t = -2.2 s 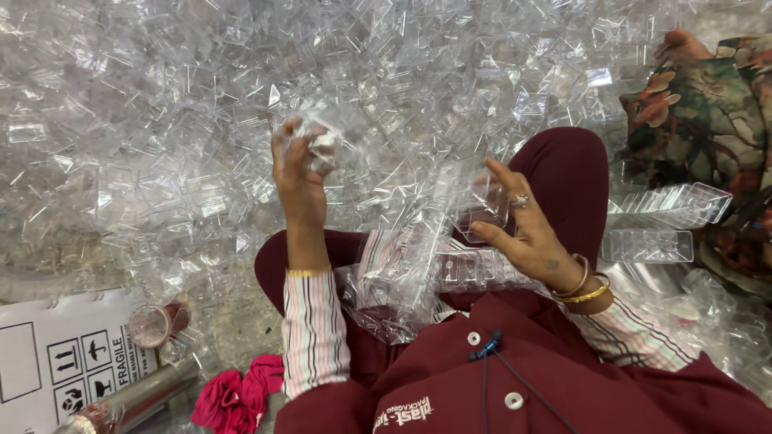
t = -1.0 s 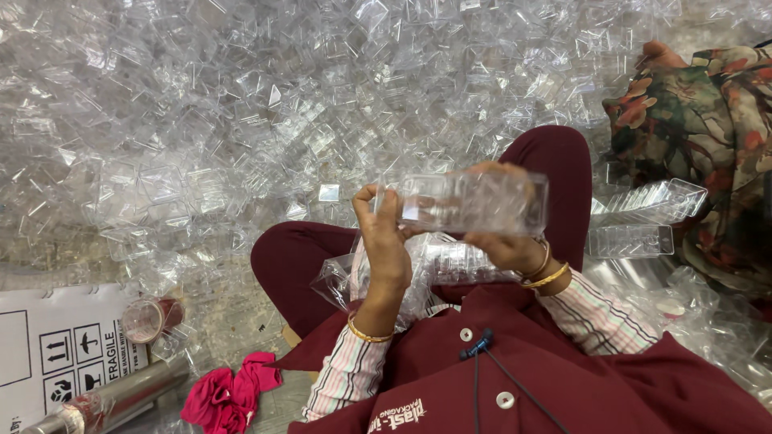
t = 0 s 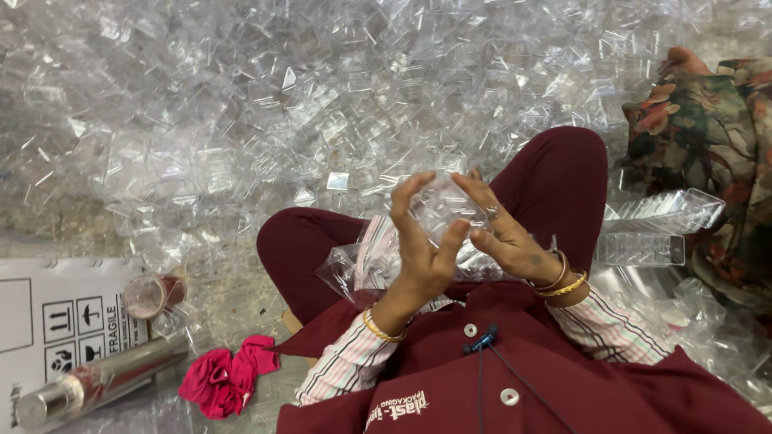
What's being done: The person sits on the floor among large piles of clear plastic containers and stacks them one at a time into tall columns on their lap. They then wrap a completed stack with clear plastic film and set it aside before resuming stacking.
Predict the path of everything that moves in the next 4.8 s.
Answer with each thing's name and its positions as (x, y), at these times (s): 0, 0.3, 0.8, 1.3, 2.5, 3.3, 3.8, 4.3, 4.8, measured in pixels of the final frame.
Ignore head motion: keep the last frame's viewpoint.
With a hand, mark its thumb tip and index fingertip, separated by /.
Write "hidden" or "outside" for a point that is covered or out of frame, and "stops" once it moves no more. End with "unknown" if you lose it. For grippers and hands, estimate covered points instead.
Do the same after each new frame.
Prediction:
tall stack of clear plastic containers: (450, 211) (462, 200) (468, 192) (445, 207) (451, 191) (603, 158) (652, 148) (618, 144) (616, 146)
short stack of clear plastic containers: (482, 263) (482, 263) (482, 263) (482, 263) (482, 263) (490, 255) (478, 221) (468, 201) (465, 193)
clear plastic container: hidden hidden (257, 172) (331, 156) (435, 188) hidden hidden hidden hidden
left hand: (464, 223)/(418, 179) (479, 229)/(428, 178) (267, 178)/(248, 171) (301, 159)/(302, 155) (433, 211)/(425, 174) (491, 288)/(500, 227) (428, 197)/(421, 167) (482, 246)/(487, 187) (470, 218)/(469, 174)
right hand: (471, 235)/(459, 183) (492, 224)/(467, 175) (504, 178)/(455, 171) (466, 217)/(456, 175) (481, 212)/(472, 171) (650, 182)/(618, 161) (685, 184)/(701, 117) (652, 177)/(656, 125) (627, 186)/(644, 143)

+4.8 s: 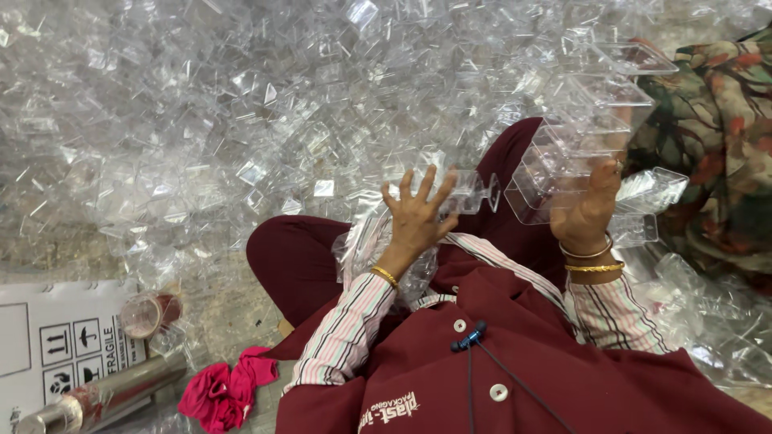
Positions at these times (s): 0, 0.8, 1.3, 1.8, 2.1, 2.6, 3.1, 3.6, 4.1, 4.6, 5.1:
tall stack of clear plastic containers: (579, 135) (380, 210) (370, 237) (394, 254) (395, 262) (207, 280) (193, 314) (362, 270) (367, 279) (406, 264) (462, 238)
clear plastic film sleeve: (374, 259) (374, 259) (374, 259) (374, 259) (374, 259) (374, 259) (377, 251) (343, 261) stops
left hand: (455, 218)/(449, 175) (367, 231)/(365, 148) (302, 270)/(240, 196) (335, 318)/(323, 260) (366, 304)/(343, 260) (299, 313)/(267, 287) (275, 337)/(243, 301) (326, 307)/(294, 277) (297, 277)/(295, 275) (348, 254)/(355, 259) outside
right hand: (592, 172)/(605, 130) (461, 262)/(458, 216) (461, 272)/(453, 227) (453, 251)/(419, 255) (447, 365)/(423, 382) (369, 311)/(359, 286) (365, 305)/(350, 288) (432, 311)/(414, 195) (470, 284)/(456, 267) (387, 263)/(354, 233) (469, 212)/(443, 208)

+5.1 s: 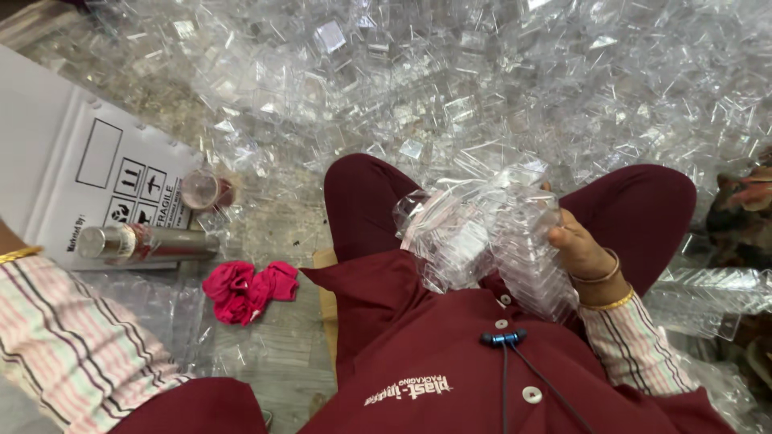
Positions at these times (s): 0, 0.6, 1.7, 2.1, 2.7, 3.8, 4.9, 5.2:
tall stack of clear plastic containers: (527, 256) (537, 260) (486, 257) (480, 250) (457, 254) (383, 311) (370, 263) (352, 258)
clear plastic film sleeve: (446, 235) (446, 235) (446, 235) (446, 235) (446, 235) (451, 230) (463, 226) (447, 217)
left hand: (64, 110)/(42, 108) (323, 129)/(314, 128) (479, 223)/(472, 186) (403, 269)/(416, 216) (409, 297)/(400, 242) (344, 304)/(327, 278) (341, 333)/(324, 283) (325, 336)/(308, 290)
right hand: (549, 234)/(519, 219) (567, 249)/(529, 214) (524, 319)/(509, 251) (561, 283)/(559, 229) (504, 267)/(457, 273) (468, 214)/(452, 185) (461, 250)/(405, 195) (415, 256)/(376, 218)

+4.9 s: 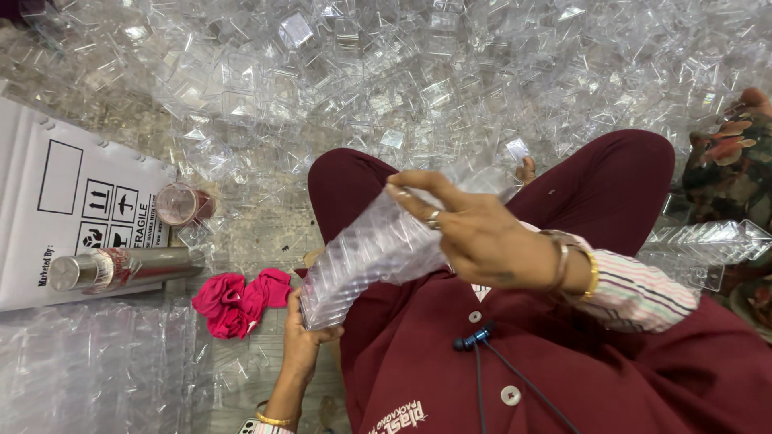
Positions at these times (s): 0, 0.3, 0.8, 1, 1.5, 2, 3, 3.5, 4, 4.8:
tall stack of clear plastic containers: (362, 259) (343, 256) (332, 268) (343, 274) (365, 258) (347, 240) (355, 266) (338, 278) (341, 233) (363, 186)
clear plastic film sleeve: (452, 211) (436, 203) (420, 209) (428, 201) (409, 228) stops
clear plastic container: hidden hidden hidden hidden (397, 209) (368, 171) hidden hidden hidden hidden
clear plastic container: hidden hidden hidden hidden hidden hidden hidden (361, 125) (379, 97) (393, 103)
left hand: (341, 333)/(317, 285) (324, 339)/(301, 295) (323, 337)/(295, 295) (322, 342)/(301, 299) (329, 323)/(306, 282) (358, 292)/(331, 242) (349, 284)/(320, 255) (352, 290)/(314, 253) (348, 285)/(307, 248) (365, 270)/(332, 221)
right hand: (453, 235)/(391, 186) (407, 247)/(363, 213) (383, 277)/(349, 251) (409, 238)/(364, 185) (418, 275)/(369, 161) (429, 226)/(416, 103) (38, 155)/outside (390, 156)/(352, 126) (393, 113)/(390, 67) (390, 187)/(410, 32)

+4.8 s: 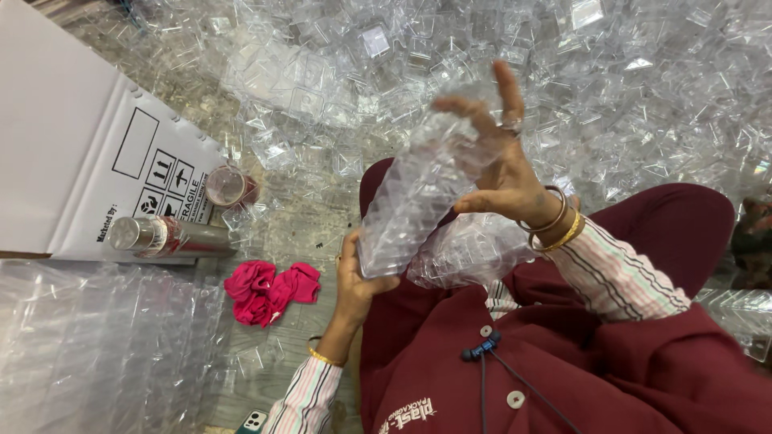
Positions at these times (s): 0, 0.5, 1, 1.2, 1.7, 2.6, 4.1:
tall stack of clear plastic containers: (416, 199) (479, 169) (422, 208) (422, 208) (483, 141) (474, 141) (370, 247)
clear plastic film sleeve: (473, 251) (473, 251) (473, 251) (473, 251) (473, 251) (473, 251) (452, 221)
left hand: (398, 280)/(373, 228) (428, 260)/(402, 206) (428, 248)/(394, 200) (427, 244)/(391, 200) (422, 233)/(384, 197) (410, 220)/(374, 193) (352, 313)/(316, 283)
right hand: (450, 203)/(501, 65) (494, 185)/(541, 69) (578, 110)/(605, 37) (563, 111)/(589, 37) (531, 133)/(551, 64) (489, 144)/(555, 46) (472, 220)/(431, 168)

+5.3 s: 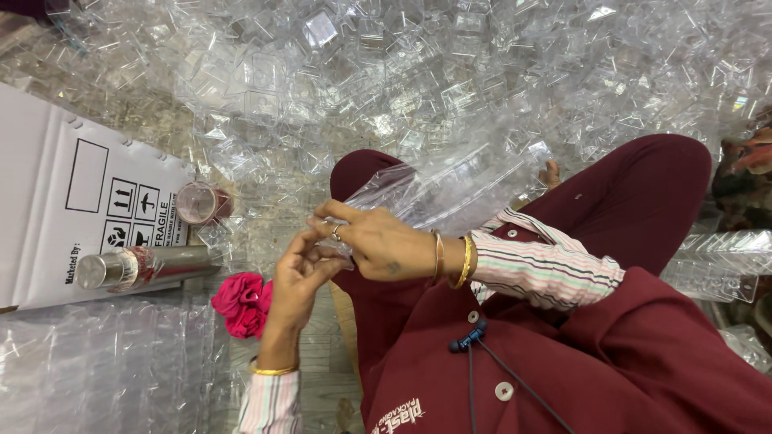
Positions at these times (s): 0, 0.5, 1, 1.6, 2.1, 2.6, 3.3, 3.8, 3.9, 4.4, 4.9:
tall stack of clear plastic containers: (416, 229) (456, 224) (465, 224) (450, 248) stops
clear plastic film sleeve: (410, 211) (426, 224) (447, 230) (446, 253) stops
clear plastic container: hidden hidden hidden (359, 81) (380, 93) (474, 120) (498, 118) (524, 115) (521, 113) (519, 117) (545, 92)
clear plastic container: hidden hidden hidden (405, 89) (464, 97) (494, 130) hidden hidden hidden hidden hidden
clear plastic container: hidden hidden hidden hidden hidden hidden hidden (416, 68) (416, 68) (413, 98) (414, 70)
left hand: (337, 264)/(327, 232) (391, 282)/(394, 244) (327, 201)/(329, 185) (378, 113)/(368, 80) (385, 84)/(360, 73) (485, 133)/(466, 99) (515, 125)/(510, 96) (457, 88)/(440, 60) (448, 113)/(433, 77) (428, 133)/(433, 122) (429, 100)/(430, 97)
right hand: (353, 253)/(308, 221) (368, 286)/(305, 250) (370, 255)/(355, 243) (408, 134)/(387, 98) (449, 123)/(469, 75) (487, 151)/(483, 112) (488, 154)/(487, 131) (523, 126)/(518, 105) (526, 126)/(519, 97) (527, 127)/(504, 114) (569, 98)/(542, 81)

